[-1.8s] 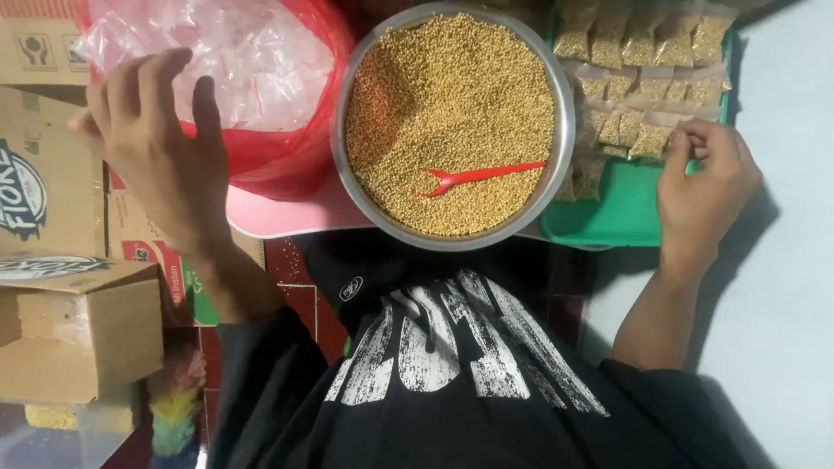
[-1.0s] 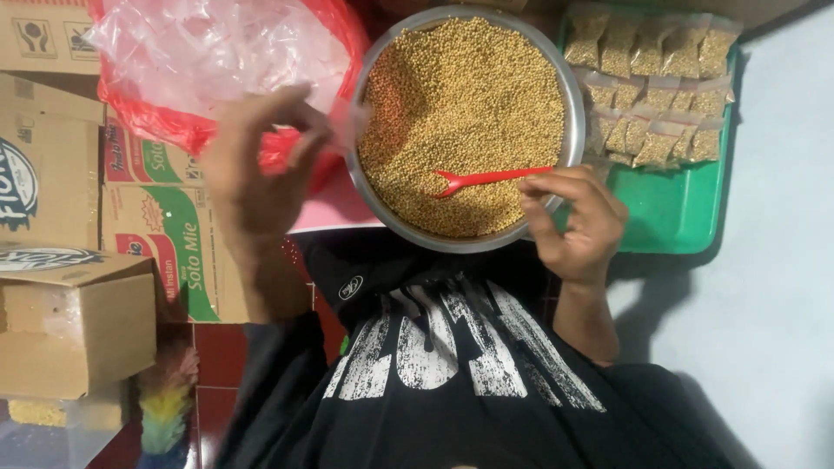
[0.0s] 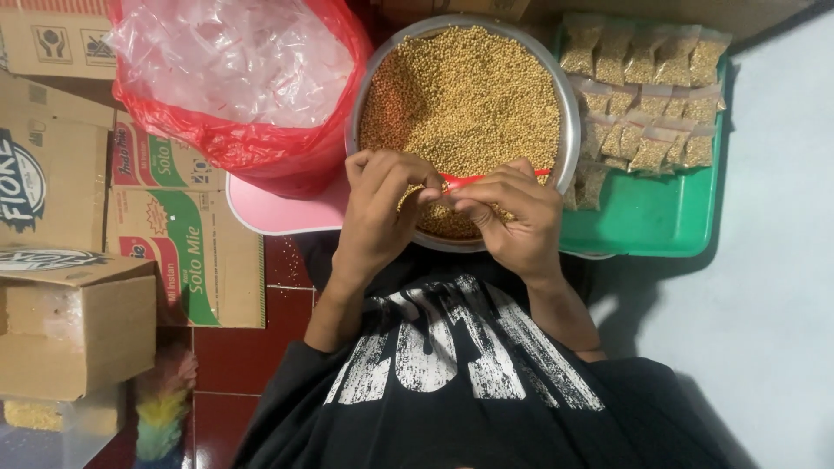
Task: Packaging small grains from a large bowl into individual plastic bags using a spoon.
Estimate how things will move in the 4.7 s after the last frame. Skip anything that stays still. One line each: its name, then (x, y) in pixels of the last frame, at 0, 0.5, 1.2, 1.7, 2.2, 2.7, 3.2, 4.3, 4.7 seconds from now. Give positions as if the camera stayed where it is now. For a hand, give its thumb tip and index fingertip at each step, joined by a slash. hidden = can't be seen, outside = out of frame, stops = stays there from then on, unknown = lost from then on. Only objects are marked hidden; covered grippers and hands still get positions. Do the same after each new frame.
red plastic spoon: (480, 179) (480, 179) (480, 179) (480, 179) (473, 181) (465, 184) (457, 175) (522, 170) (489, 169)
small clear zip bag: (444, 193) (441, 186) (448, 207) (446, 203) (423, 217) (395, 234) (364, 244) (463, 185) (461, 180)
left hand: (443, 188)/(439, 190) (404, 177)/(414, 175) (469, 221)/(456, 177) (456, 199)/(445, 180) (442, 239)/(433, 191) (403, 259)/(400, 213) (372, 275)/(369, 225) (474, 198)/(455, 164) (475, 195)/(454, 165)
right hand: (449, 201)/(449, 199) (454, 200)/(461, 184) (468, 210)/(480, 132) (462, 205)/(467, 136) (483, 188)/(481, 181) (478, 187)/(474, 178) (486, 170)/(477, 174) (539, 171)/(541, 166) (526, 149)/(533, 181)

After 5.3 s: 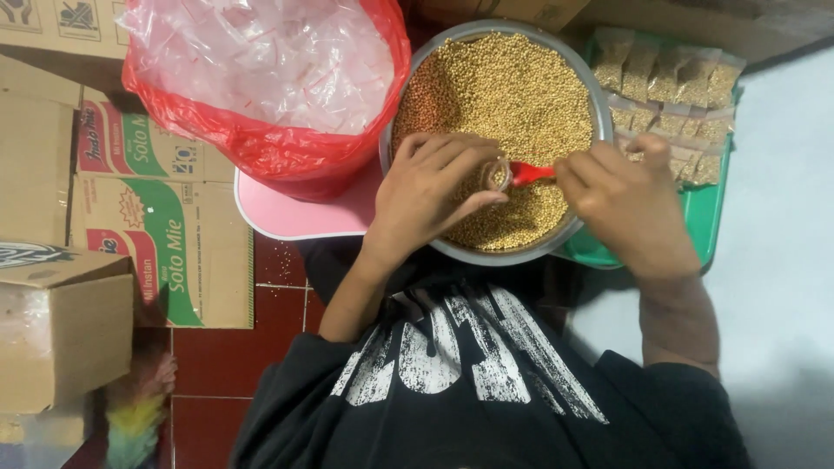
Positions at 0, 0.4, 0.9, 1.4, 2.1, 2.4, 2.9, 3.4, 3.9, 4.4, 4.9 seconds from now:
red plastic spoon: (538, 172) (540, 189) (545, 182) (561, 191) (509, 187) stops
small clear zip bag: (495, 175) (493, 181) (497, 187) (495, 189) (500, 202) (503, 215) (511, 204) (502, 201) (489, 209) (490, 212) (496, 229)
left hand: (507, 200)/(498, 154) (505, 203)/(490, 164) (506, 207)/(494, 174) (504, 210)/(497, 176) (502, 228)/(505, 184) (513, 238)/(517, 195) (505, 196)/(510, 175) (501, 198)/(502, 195) (479, 197)/(477, 196) (484, 203)/(477, 201) (491, 212)/(482, 217)
right hand: (568, 165)/(563, 169) (562, 193)/(561, 183) (572, 172)/(572, 179) (588, 188)/(594, 200) (535, 209)/(509, 210) (529, 219)/(512, 218) (527, 193)/(528, 196) (506, 203)/(513, 194) (493, 193)/(499, 202) (495, 200)/(503, 210) (497, 229)/(507, 216)

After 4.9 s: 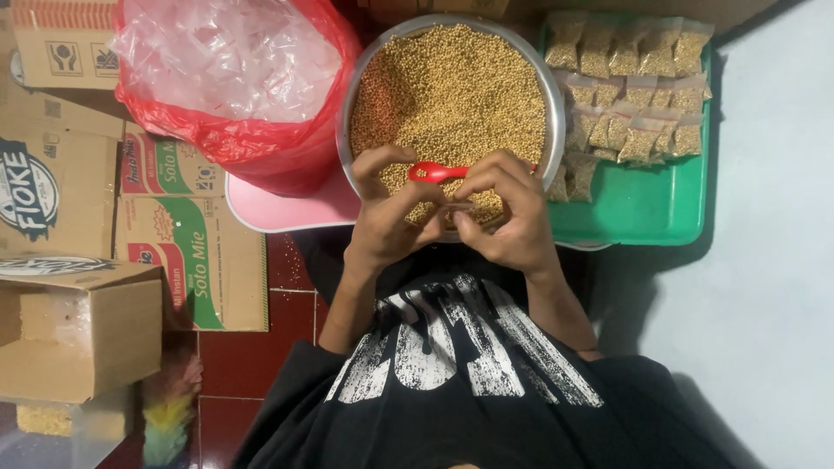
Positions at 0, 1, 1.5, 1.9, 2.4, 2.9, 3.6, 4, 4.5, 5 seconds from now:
small clear zip bag: (451, 211) (438, 266) (540, 239) (649, 182) (713, 132) (705, 94) (702, 94) (698, 99) stops
small clear zip bag: hidden hidden hidden hidden hidden hidden hidden hidden (337, 116) (445, 130)
left hand: (446, 196)/(436, 201) (414, 247)/(401, 248) (426, 303)/(417, 256) (357, 290)/(358, 266) (346, 277)/(352, 256) (327, 236)/(335, 220) (217, 61)/(210, 36) (222, 63)/(222, 31) (298, 82)/(300, 86) (434, 207)/(413, 177)
right hand: (450, 211)/(459, 199) (436, 303)/(452, 252) (542, 250)/(553, 244) (653, 187)/(672, 175) (721, 136)/(747, 122) (687, 95)/(701, 77) (687, 93)/(692, 80) (632, 153)/(634, 148) (449, 178)/(457, 143) (463, 167)/(454, 172)

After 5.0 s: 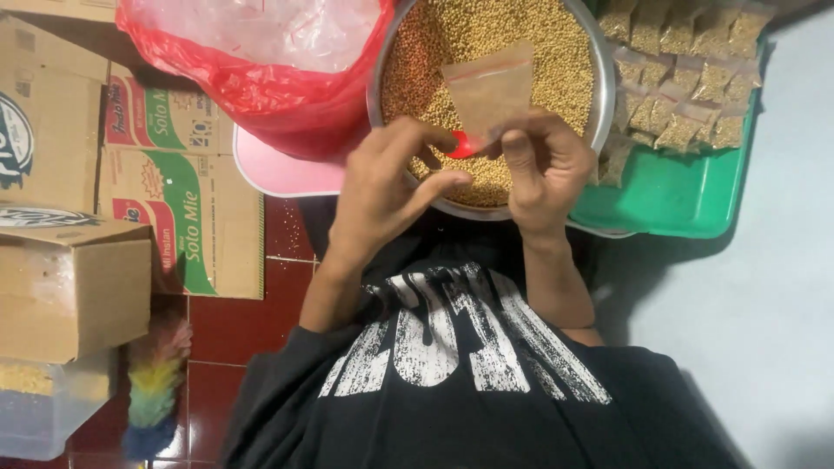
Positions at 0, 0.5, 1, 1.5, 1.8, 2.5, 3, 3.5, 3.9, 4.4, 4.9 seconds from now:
red plastic spoon: (467, 143) (467, 143) (467, 143) (467, 143) (489, 146) (551, 97) (497, 136) (545, 117) (555, 70) (525, 135) (524, 110)
small clear zip bag: (491, 91) (472, 135) (461, 191) (480, 196) (454, 194) (417, 195) (454, 141) (494, 131) (475, 128) (475, 123) (484, 123)
left hand: (472, 177)/(451, 142) (457, 190)/(440, 192) (422, 188)/(405, 189) (504, 199)/(484, 164) (474, 217)/(462, 159) (441, 227)/(429, 163) (467, 162)/(468, 101) (504, 159)/(502, 100) (486, 163)/(481, 100) (482, 147)/(486, 86) (490, 150)/(485, 95)
right hand: (509, 134)/(494, 140) (491, 178)/(487, 180) (500, 179)/(504, 189) (497, 196)/(505, 215) (500, 156)/(498, 145) (578, 87)/(562, 85) (508, 134)/(496, 127) (574, 102)/(559, 103) (577, 47)/(579, 61) (528, 137)/(528, 125) (551, 112)/(541, 94)

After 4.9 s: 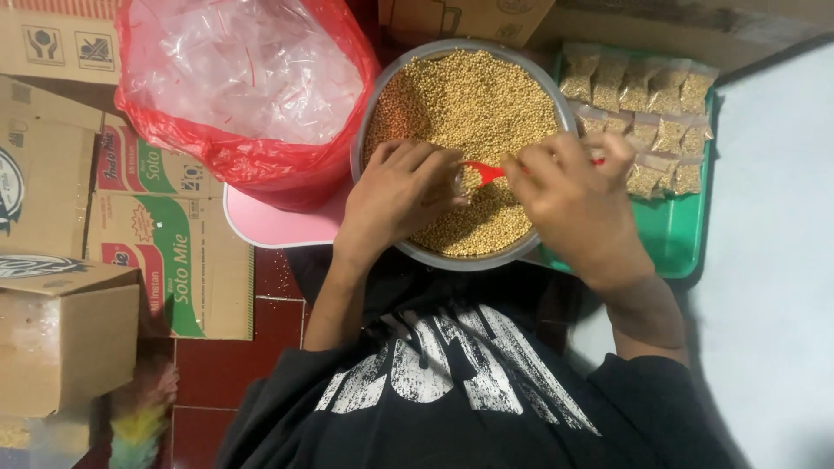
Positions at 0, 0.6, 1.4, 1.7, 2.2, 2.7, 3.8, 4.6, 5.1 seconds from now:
red plastic spoon: (495, 171) (482, 190) (486, 159) (497, 165) (524, 160) (495, 183) stops
small clear zip bag: (459, 182) (430, 160) (450, 172) (437, 161) (449, 174) (442, 173) (468, 184) (463, 200) (467, 208)
left hand: (466, 206)/(459, 158) (444, 184)/(435, 138) (467, 196)/(453, 154) (448, 189)/(454, 138) (463, 202)/(456, 152) (431, 186)/(457, 147) (450, 187)/(455, 162) (460, 193)/(452, 198) (454, 203)/(443, 208)
right hand: (519, 174)/(509, 160) (498, 195)/(488, 192) (523, 148)/(508, 147) (523, 152)/(512, 154) (543, 172)/(539, 153) (533, 191)/(513, 180) (484, 187)/(488, 187) (468, 196)/(470, 196) (474, 204)/(479, 207)

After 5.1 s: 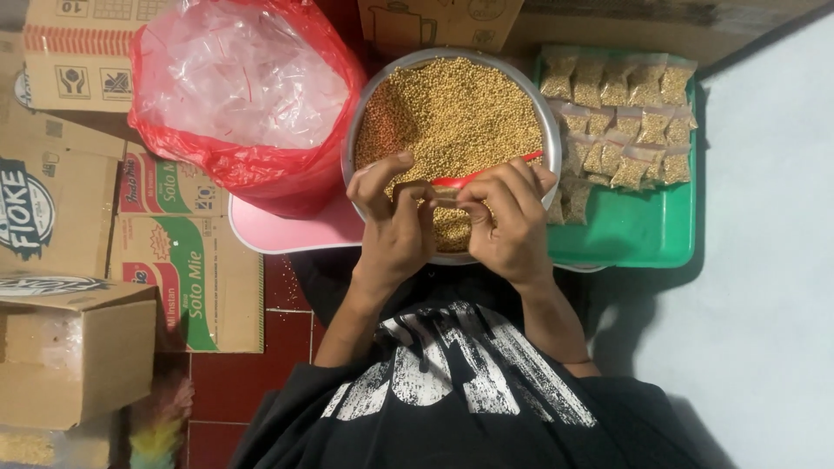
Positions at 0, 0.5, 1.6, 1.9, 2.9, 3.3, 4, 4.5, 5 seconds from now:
small clear zip bag: (444, 199) (453, 219) (628, 183) (624, 197) (601, 195) stops
small clear zip bag: hidden hidden hidden hidden hidden hidden (206, 99) (419, 191) (447, 173)
left hand: (434, 198)/(426, 204) (446, 210)/(430, 215) (375, 227)/(363, 178) (342, 237)/(333, 199) (262, 150)/(260, 140) (263, 120)/(255, 95) (215, 87)/(208, 75) (414, 187)/(405, 162) (433, 207)/(413, 171)
right hand: (453, 197)/(460, 201) (448, 217)/(463, 219) (609, 205)/(633, 188) (616, 208)/(638, 202) (660, 207)/(659, 206) (634, 205)/(637, 214) (563, 201)/(567, 202) (430, 208)/(436, 192) (453, 180)/(476, 148)

